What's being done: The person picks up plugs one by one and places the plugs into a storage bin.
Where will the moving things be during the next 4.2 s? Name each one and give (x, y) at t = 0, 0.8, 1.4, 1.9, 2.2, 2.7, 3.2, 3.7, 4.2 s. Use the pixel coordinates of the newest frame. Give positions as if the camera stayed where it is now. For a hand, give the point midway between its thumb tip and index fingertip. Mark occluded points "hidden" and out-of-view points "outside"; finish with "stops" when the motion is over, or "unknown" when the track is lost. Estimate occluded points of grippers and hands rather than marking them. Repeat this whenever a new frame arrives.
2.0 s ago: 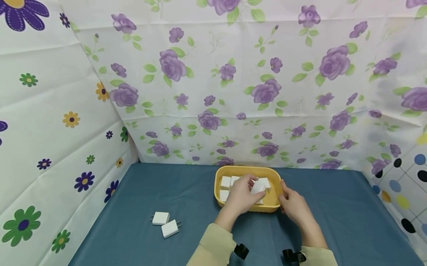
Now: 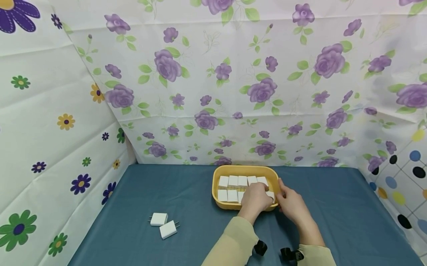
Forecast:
left hand: (265, 193) (267, 191) (269, 189) (244, 188) (203, 191) (165, 214) (163, 216) (163, 214) (163, 211)

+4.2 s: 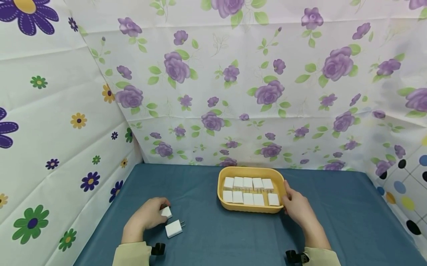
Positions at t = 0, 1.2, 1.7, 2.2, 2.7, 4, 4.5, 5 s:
white plug: (166, 212) (169, 209) (177, 194) (186, 184) (213, 178) (236, 177) hidden hidden
left hand: (169, 210) (170, 207) (178, 190) (185, 181) (213, 174) (232, 174) stops

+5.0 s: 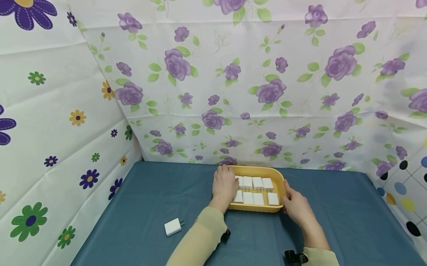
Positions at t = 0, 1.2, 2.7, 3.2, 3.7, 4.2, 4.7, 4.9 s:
white plug: (173, 227) (173, 227) (174, 226) (176, 219) (176, 220) (176, 219) (179, 217) (179, 216)
left hand: (232, 174) (235, 173) (181, 220) (182, 213) (176, 215) stops

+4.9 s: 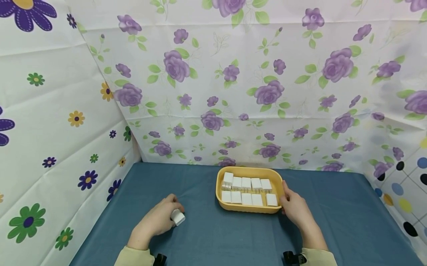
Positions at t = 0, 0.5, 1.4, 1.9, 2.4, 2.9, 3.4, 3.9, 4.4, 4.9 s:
white plug: (178, 217) (179, 217) (179, 217) (179, 216) (180, 213) (191, 203) (223, 187) (239, 179) hidden hidden
left hand: (178, 216) (178, 215) (180, 217) (182, 216) (183, 213) (195, 201) (224, 184) (238, 175) (238, 176) unknown

